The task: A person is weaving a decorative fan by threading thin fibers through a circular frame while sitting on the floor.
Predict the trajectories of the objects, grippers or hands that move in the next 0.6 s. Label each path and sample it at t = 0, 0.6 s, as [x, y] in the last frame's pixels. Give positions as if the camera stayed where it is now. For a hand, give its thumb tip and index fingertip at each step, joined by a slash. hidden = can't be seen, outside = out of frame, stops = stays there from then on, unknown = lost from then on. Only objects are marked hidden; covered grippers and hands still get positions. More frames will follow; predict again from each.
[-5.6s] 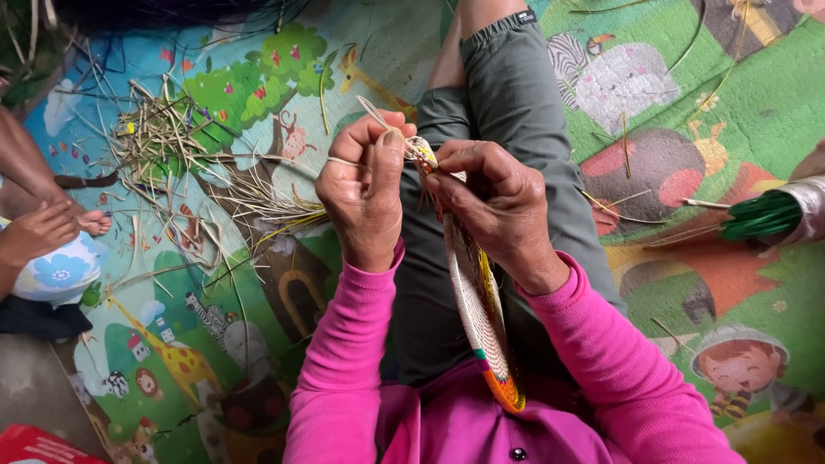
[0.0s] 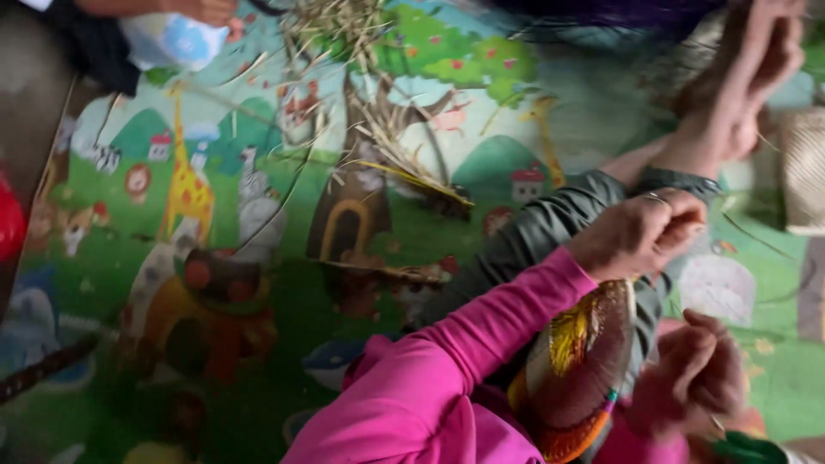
round woven fan: [580, 361] [537, 333]
left hand: [699, 236]/[699, 229] [600, 215]/[594, 209]
right hand: [688, 349]/[670, 313] outside/[373, 413]

